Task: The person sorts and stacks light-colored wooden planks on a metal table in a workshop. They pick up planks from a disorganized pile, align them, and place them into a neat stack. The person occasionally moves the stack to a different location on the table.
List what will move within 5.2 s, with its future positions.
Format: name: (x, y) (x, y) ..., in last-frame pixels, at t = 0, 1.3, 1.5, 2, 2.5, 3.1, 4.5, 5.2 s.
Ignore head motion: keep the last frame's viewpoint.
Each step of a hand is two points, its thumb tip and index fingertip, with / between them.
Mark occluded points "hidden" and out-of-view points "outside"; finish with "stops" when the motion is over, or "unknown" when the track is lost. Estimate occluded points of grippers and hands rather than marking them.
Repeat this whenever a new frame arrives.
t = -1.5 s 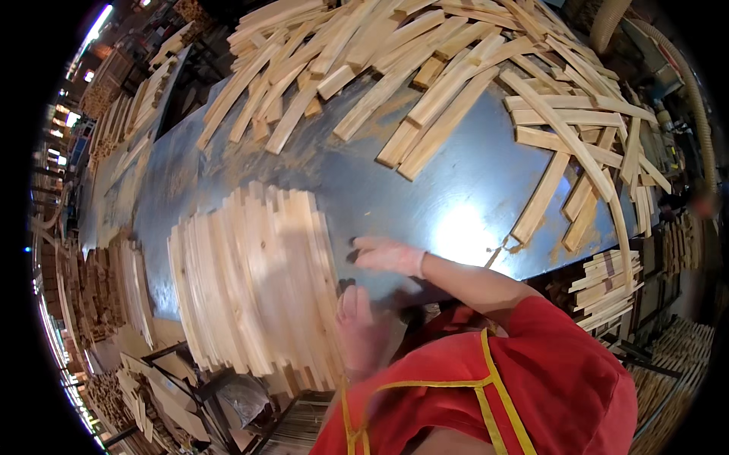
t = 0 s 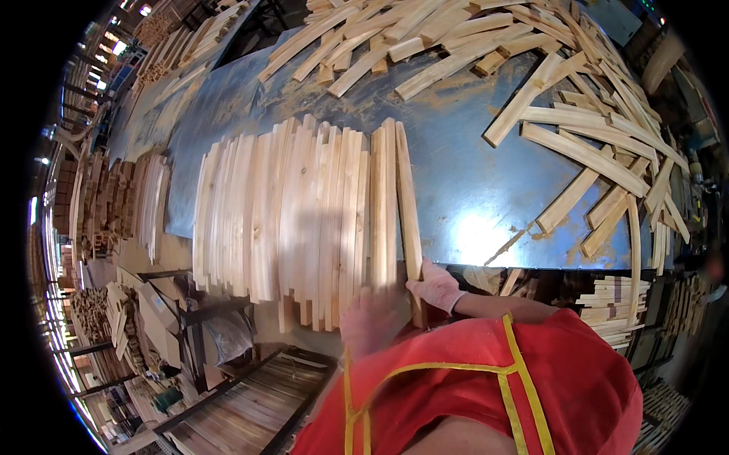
wooden plank: (522, 100) (400, 166) (501, 148) (627, 340) (612, 325) hidden hidden hidden
wooden plank: hidden hidden hidden (437, 89) (453, 78) (439, 194) (383, 193) hidden
wooden plank: (633, 256) (633, 256) (633, 256) (633, 256) (633, 256) (621, 281) (505, 169) (379, 198)
wooden plank: hidden hidden hidden hidden hidden hidden (488, 139) (436, 209)
left hand: (392, 316)/(373, 295) (421, 209)/(418, 199) (453, 218)/(441, 187) (401, 101)/(404, 86) (423, 84)/(420, 73) (443, 211)/(434, 209) (437, 215)/(435, 206) (392, 279)/(381, 259)
right hand: (409, 283)/(422, 266) (441, 226)/(436, 201) (491, 215)/(503, 189) (605, 336)/(609, 347) (599, 306)/(597, 315) (615, 262)/(621, 261) (503, 178)/(491, 163) (427, 208)/(437, 198)

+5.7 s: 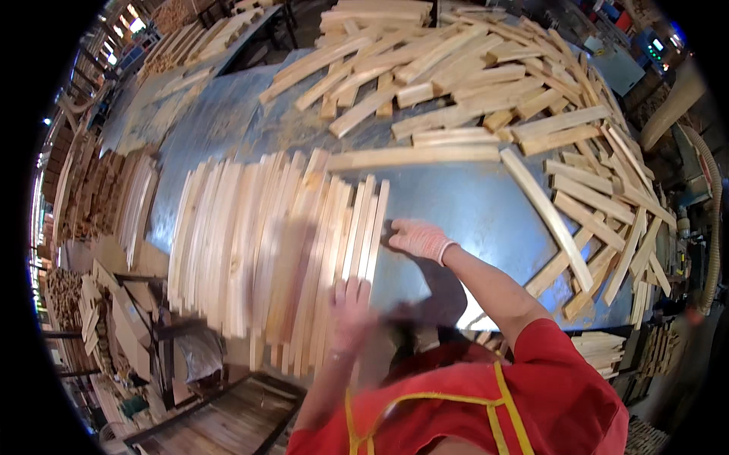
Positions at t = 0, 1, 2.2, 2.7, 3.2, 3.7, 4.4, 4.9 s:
stack of aligned planks: (279, 250) (279, 250) (329, 287) (341, 285) (381, 261) (381, 261) (381, 261) (352, 277)
wooden plank: (374, 245) (384, 269) (384, 269) hidden hidden hidden hidden hidden
wooden plank: (412, 157) (451, 197) hidden hidden hidden hidden hidden hidden
wooden plank: hidden hidden (479, 224) (394, 280) hidden hidden hidden hidden
wooden plank: hidden hidden hidden hidden (351, 184) (525, 186) (507, 208) hidden
left hand: (374, 307)/(366, 285) (373, 304)/(369, 283) (283, 351)/(297, 352) (286, 337)/(295, 333) (352, 275)/(331, 243) (515, 237)/(500, 201) (498, 238)/(499, 235) (384, 327)/(360, 304)
right hand: (391, 241)/(395, 235) (465, 222)/(473, 214) (467, 216)/(473, 209) (388, 271)/(394, 253) (430, 272)/(439, 249) (583, 353)/(585, 354) (566, 375)/(569, 373) (561, 297)/(562, 285)

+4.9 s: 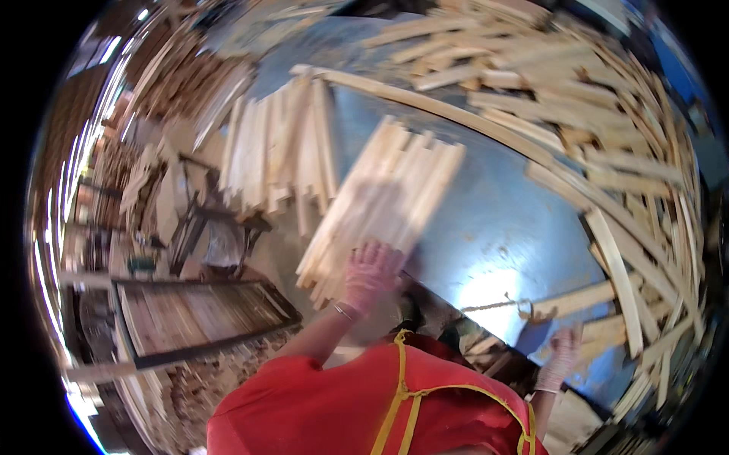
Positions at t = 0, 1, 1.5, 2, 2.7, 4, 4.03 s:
stack of aligned planks: (382, 210) (339, 175) (307, 148) (315, 154) (287, 142) (300, 138) (300, 138)
long wooden plank: (478, 123) (478, 123) (478, 123) (384, 68) (328, 129) hidden hidden
wooden plank: hidden (493, 132) (493, 132) (493, 132) (491, 160) (321, 143) (323, 141)
left hand: (391, 273)/(378, 240) (279, 231)/(289, 232) (244, 199)/(253, 201) (235, 199)/(241, 205) (318, 172)/(320, 159) (272, 160)/(270, 137) (279, 167)/(279, 142)
right hand: (564, 334)/(572, 323) (353, 194)/(376, 191) (292, 161)/(318, 167) (422, 112)/(437, 98) (460, 190)/(459, 155) (320, 133)/(346, 142) (326, 133)/(350, 139)

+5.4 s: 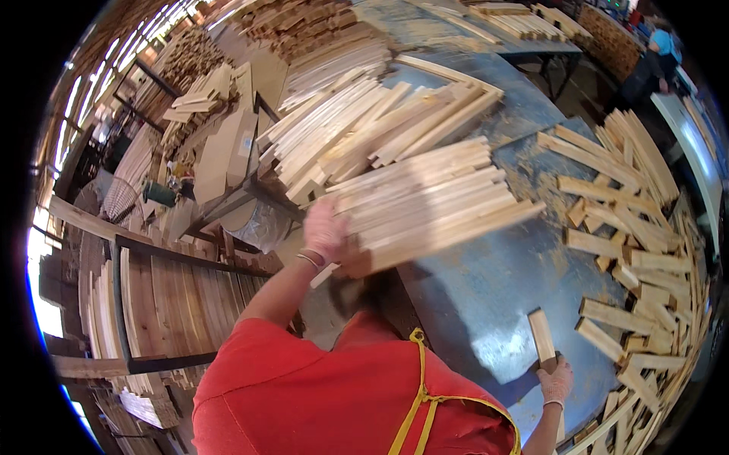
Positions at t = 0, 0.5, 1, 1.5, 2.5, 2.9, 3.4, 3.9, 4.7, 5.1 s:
stack of aligned planks: (421, 205) (422, 226) (422, 226) (422, 226) (424, 208) (418, 203) stops
wooden plank: (547, 364) hidden hidden hidden (523, 272) (530, 280) (508, 284) (442, 243) hidden hidden
wide wooden plank: (313, 114) (313, 114) (313, 105) (329, 106) (345, 73) hidden hidden hidden hidden hidden
wooden plank: hidden hidden hidden hidden hidden hidden hidden hidden (342, 202) (351, 265)
left hand: (353, 216)/(342, 198) (265, 174)/(280, 168) (306, 147)/(304, 144) (291, 150)/(286, 146) (356, 187)/(368, 162) (403, 258)/(426, 252) (412, 264)/(430, 252) (313, 244)/(314, 241) (328, 204)/(329, 204) (342, 268)/(342, 265)
right hand: (543, 371)/(564, 355) (463, 180)/(477, 173) (438, 141)/(441, 148) (430, 147)/(430, 149) (440, 228)/(447, 247) (517, 287)/(527, 270) (516, 280)/(524, 273) (448, 242)/(468, 254) (462, 253)/(490, 259) (474, 254)/(499, 258)

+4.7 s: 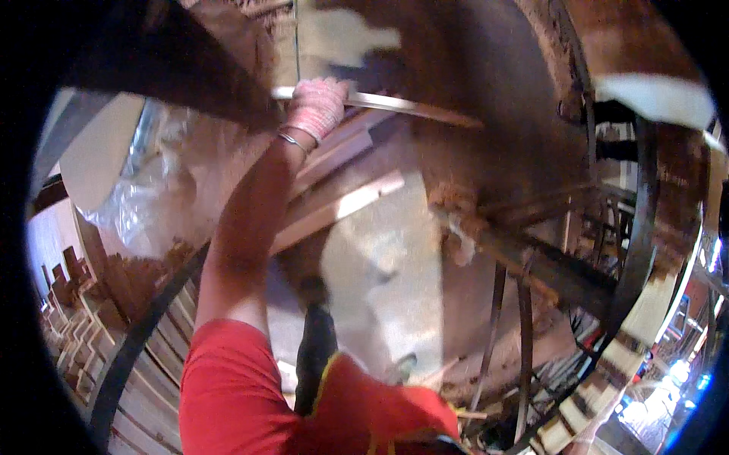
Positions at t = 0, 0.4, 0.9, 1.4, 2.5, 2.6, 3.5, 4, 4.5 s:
wooden plank: (376, 104) (364, 242) (361, 205) (366, 211) (357, 171) (344, 159) hidden hidden hidden
bunch of wooden planks: (336, 154) (336, 154) (336, 154) (336, 154) (345, 159) (336, 154) hidden (627, 410) (629, 378)
wooden plank: hidden hidden hidden hidden hidden hidden (577, 445) (585, 446) (589, 404)
left hand: (340, 96)/(338, 95) (344, 244)/(343, 237) (314, 244)/(311, 223) (337, 260)/(323, 240) (312, 212)/(308, 174) (308, 210)/(301, 172) outside/(308, 421) (554, 441)/(594, 405) (558, 394)/(594, 373)
right hand: (624, 387)/(622, 380) (627, 388)/(625, 378) (626, 404)/(625, 394) (613, 429)/(613, 417) (613, 406)/(612, 396) (615, 397)/(613, 386) (576, 359)/(580, 349) (575, 413)/(588, 393) (557, 417)/(567, 404)

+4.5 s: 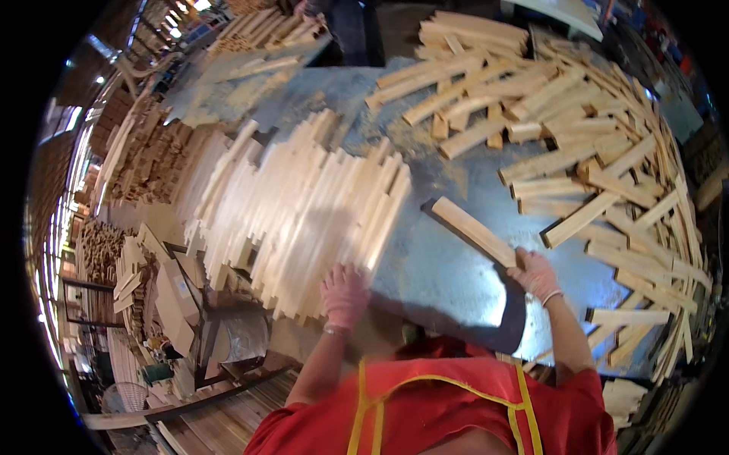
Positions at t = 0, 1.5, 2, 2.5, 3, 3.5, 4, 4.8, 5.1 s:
wooden plank: hidden (572, 293) (547, 304) (470, 267) (385, 233) hidden hidden hidden hidden
wooden plank: hidden (626, 293) (602, 262) (492, 275) (411, 236) hidden hidden hidden hidden
wooden plank: hidden hidden hidden (610, 267) (563, 265) (513, 288) (402, 263) hidden hidden
wooden plank: hidden hidden hidden (577, 314) (577, 314) (577, 314) (549, 319) (404, 264) (404, 264)
long wooden plank: hidden hidden hidden hidden hidden (613, 248) (613, 248) (523, 262) (540, 259)
left hand: (367, 290)/(349, 263) (539, 317)/(555, 286) (489, 333)/(501, 311) (437, 340)/(437, 325) (379, 276)/(369, 257) (484, 310)/(484, 287) (401, 291)/(392, 269) (380, 321)/(380, 301) (456, 313)/(448, 280)
right hand: (509, 275)/(519, 251) (569, 301)/(572, 282) (596, 306)/(611, 293) (466, 311)/(469, 299) (573, 268)/(569, 263) (537, 299)/(534, 287) (528, 325)/(519, 314) (537, 269)/(534, 240) (531, 271)/(531, 243)

